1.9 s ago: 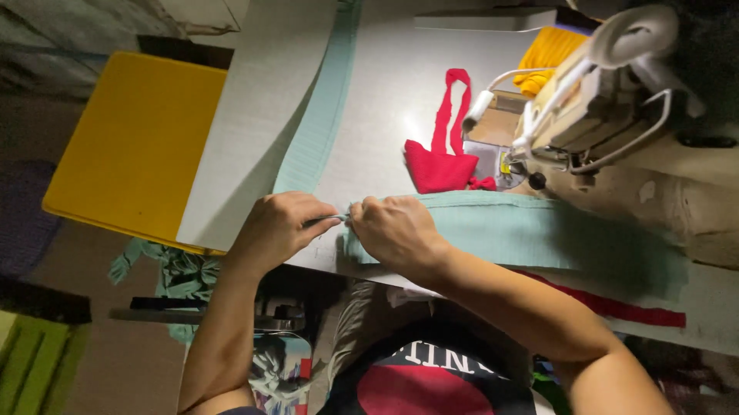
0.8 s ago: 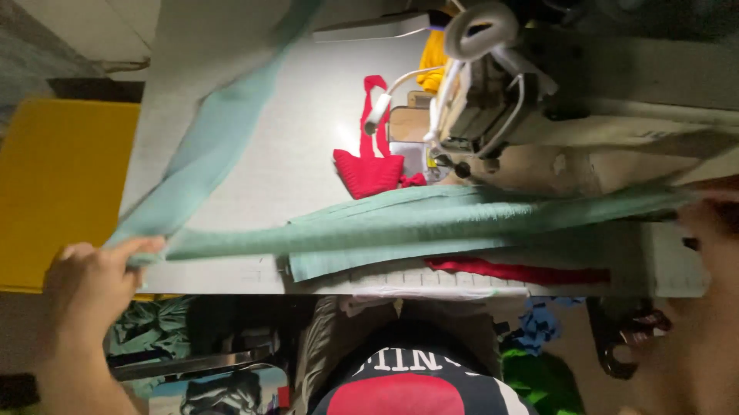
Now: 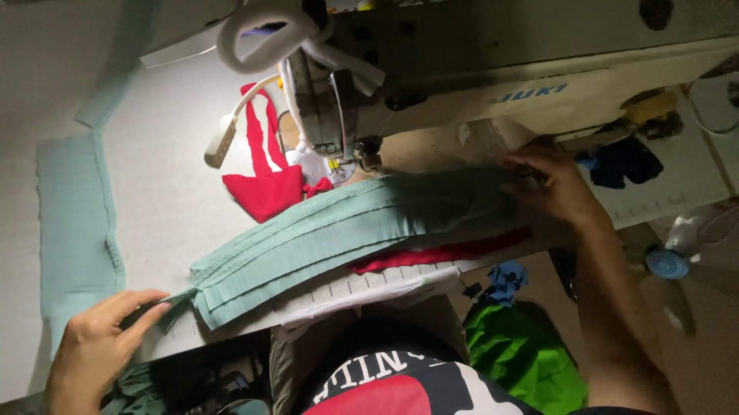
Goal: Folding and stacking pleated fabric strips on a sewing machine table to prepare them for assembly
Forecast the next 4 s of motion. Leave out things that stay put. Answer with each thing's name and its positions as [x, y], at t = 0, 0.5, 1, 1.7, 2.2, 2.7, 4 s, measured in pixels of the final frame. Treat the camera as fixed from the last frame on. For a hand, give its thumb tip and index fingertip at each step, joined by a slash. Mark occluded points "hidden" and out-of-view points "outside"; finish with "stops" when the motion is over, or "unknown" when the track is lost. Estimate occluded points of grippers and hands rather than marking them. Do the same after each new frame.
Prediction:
narrow mint pleated fabric strip: [352, 228] [342, 236] [343, 232] [341, 232] [367, 234] [370, 232] [380, 230]
wide mint pleated fabric strip: [76, 233] [79, 234] [89, 235] [90, 237] [70, 249] [58, 261] [36, 276]
left hand: [163, 312]/[162, 297] [161, 314]/[164, 300] [162, 304]/[161, 295] [149, 309]/[149, 306] [160, 332]/[153, 322] [171, 326]/[165, 319] [155, 349]/[154, 349]
right hand: [510, 194]/[503, 160] [502, 203]/[492, 186] [505, 193]/[502, 188] [508, 201]/[506, 183] [499, 184]/[502, 161] [460, 202]/[454, 176] [206, 320]/[206, 314]

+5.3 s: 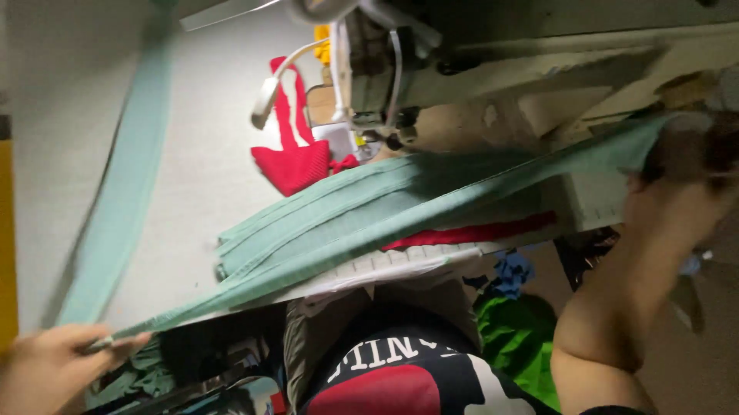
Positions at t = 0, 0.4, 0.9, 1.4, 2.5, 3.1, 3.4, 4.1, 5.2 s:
wide mint pleated fabric strip: [404, 222] [384, 215] [385, 209] [384, 206] [370, 207] [372, 208] [366, 191] stops
narrow mint pleated fabric strip: [125, 184] [147, 171] [137, 173] [144, 165] [71, 206] [77, 214] [60, 219] [404, 270] [413, 244]
wide mint pleated fabric strip: hidden [133, 20] [133, 20] [133, 20] [133, 20] [133, 20] [133, 20] [121, 300] [102, 273]
left hand: [132, 336]/[126, 345] [163, 282]/[159, 282] [153, 272]/[152, 272] [293, 229]/[298, 217] [151, 308]/[134, 306] [157, 310]/[142, 326] [146, 321]/[132, 340] [170, 397]/[172, 384] [174, 319]/[179, 320]
right hand: [648, 151]/[671, 129] [554, 148]/[564, 143] [550, 151]/[555, 153] [454, 187]/[450, 164] [227, 295]/[237, 283] [219, 284]/[215, 276] [181, 317]/[163, 277] [600, 145]/[611, 173] [589, 168]/[583, 150]

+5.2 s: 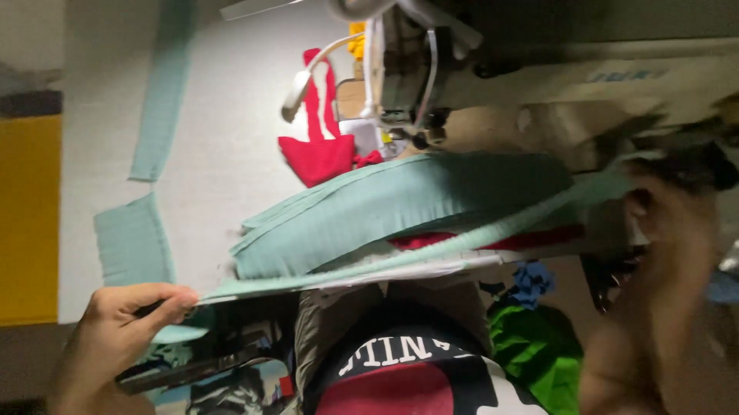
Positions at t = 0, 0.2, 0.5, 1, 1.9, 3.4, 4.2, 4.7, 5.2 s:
narrow mint pleated fabric strip: [433, 251] [402, 220] [400, 216] [403, 219] [391, 220] [355, 227] [346, 241] stops
wide mint pleated fabric strip: [133, 248] [129, 245] [130, 240] [134, 245] [143, 256] [130, 256] [131, 286] stops
left hand: [194, 302]/[199, 303] [225, 268]/[224, 270] [215, 265]/[215, 266] [218, 269]/[217, 273] [255, 253]/[239, 260] [193, 273]/[200, 262] [227, 268]/[218, 251] [234, 264]/[205, 202] [204, 235]/[173, 185]
right hand: [629, 187]/[624, 168] [571, 165]/[581, 168] [580, 162]/[583, 173] [583, 170]/[587, 177] [517, 159]/[521, 147] [247, 263]/[250, 249] [234, 199]/[244, 210] [240, 236]/[246, 236] [249, 240]/[247, 225]

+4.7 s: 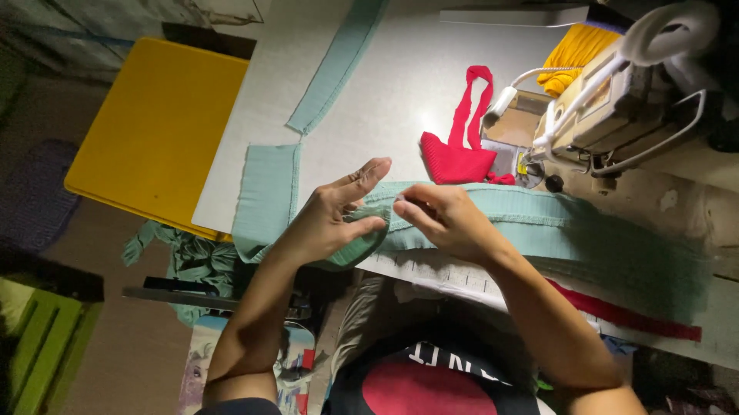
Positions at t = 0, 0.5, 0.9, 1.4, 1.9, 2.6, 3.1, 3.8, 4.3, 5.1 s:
wide mint pleated fabric strip: [266, 211] [264, 210] [263, 213] [268, 229] [485, 227] [557, 278] [583, 276] [512, 242] [536, 224] [536, 224]
narrow mint pleated fabric strip: [338, 66] [338, 66] [338, 66] [338, 66] [299, 91] [283, 101] [287, 176] [290, 158] [305, 149] [455, 222]
small thread snips: hidden [422, 203] [399, 200] [407, 250] hidden hidden hidden hidden [509, 237] hidden
left hand: [386, 226]/[394, 164] [365, 192]/[358, 140] [366, 193]/[369, 143] [399, 191]/[393, 135] [300, 241]/[273, 247] [245, 234]/[255, 227] [270, 248]/[270, 244] [325, 198]/[289, 198] [337, 190]/[336, 189] [314, 267]/[303, 272]
right hand: [398, 203]/[398, 206] [406, 210]/[407, 196] [389, 206]/[396, 197] [407, 212]/[397, 213] [720, 211]/outside unknown

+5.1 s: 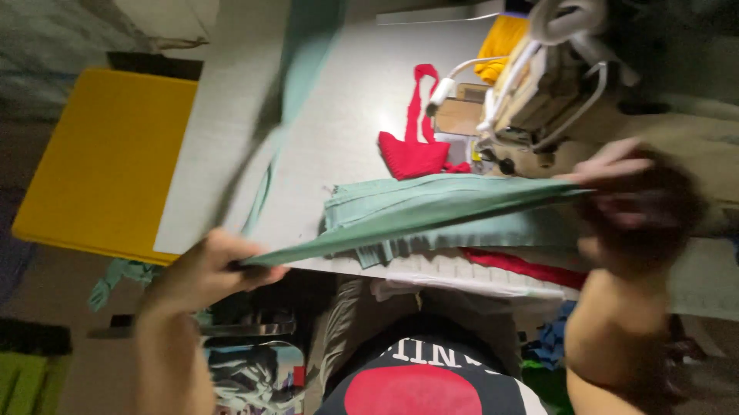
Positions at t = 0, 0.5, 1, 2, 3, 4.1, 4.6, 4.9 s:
narrow mint pleated fabric strip: [421, 217] [514, 275] [506, 223] [490, 227] [462, 227] [540, 230] [540, 230] hidden
wide mint pleated fabric strip: [307, 52] [283, 120] [290, 97] [304, 113] [267, 129] [514, 212] [492, 202] [509, 209]
narrow mint pleated fabric strip: hidden hidden hidden hidden hidden [248, 168] [293, 172] [292, 170]
left hand: [278, 276]/[269, 284] [339, 220]/[343, 209] [254, 221]/[274, 204] [298, 230]/[298, 219] [299, 237]/[304, 232] [235, 269]/[234, 255] [258, 202]/[259, 203] [296, 208]/[302, 198]
right hand: [580, 177]/[579, 170] [701, 317]/[681, 304] outside [658, 225]/[668, 210] [339, 240]/[340, 239] outside [733, 227]/[733, 227] [673, 211]/[670, 212]

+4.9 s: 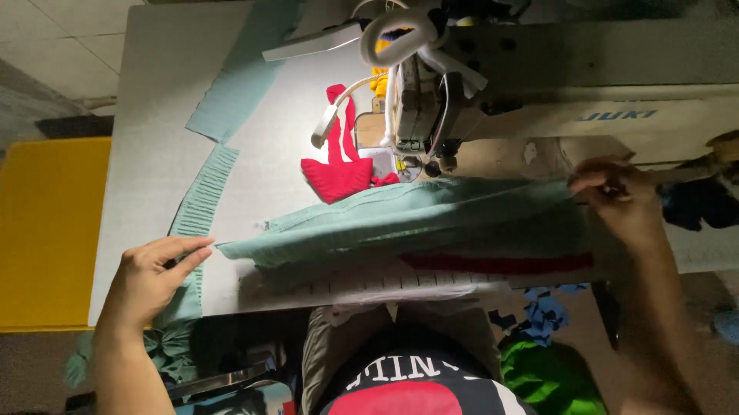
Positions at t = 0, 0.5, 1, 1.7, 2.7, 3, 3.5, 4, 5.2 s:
wide mint pleated fabric strip: [404, 221] [407, 215] [401, 220] [403, 223] [313, 265] stops
narrow mint pleated fabric strip: [196, 219] [201, 211] [202, 208] [193, 221] [159, 259] [166, 243] [173, 265] [167, 252] [235, 279]
small thread snips: hidden hidden hidden hidden [340, 224] [362, 206] [333, 232] [343, 212] [320, 175]
left hand: [208, 256]/[214, 245] [218, 268]/[222, 253] [207, 269]/[210, 249] [226, 269]/[219, 263] [266, 288]/[265, 278] [264, 285]/[259, 277] [287, 295]/[273, 280] [255, 257]/[253, 242] [249, 358]/[266, 363]
right hand: [580, 186]/[575, 188] [578, 210]/[577, 203] [548, 207]/[546, 189] [530, 197]/[540, 186] [323, 233]/[327, 218] [350, 213]/[353, 203] [325, 245]/[319, 221] [340, 229]/[345, 215] unknown

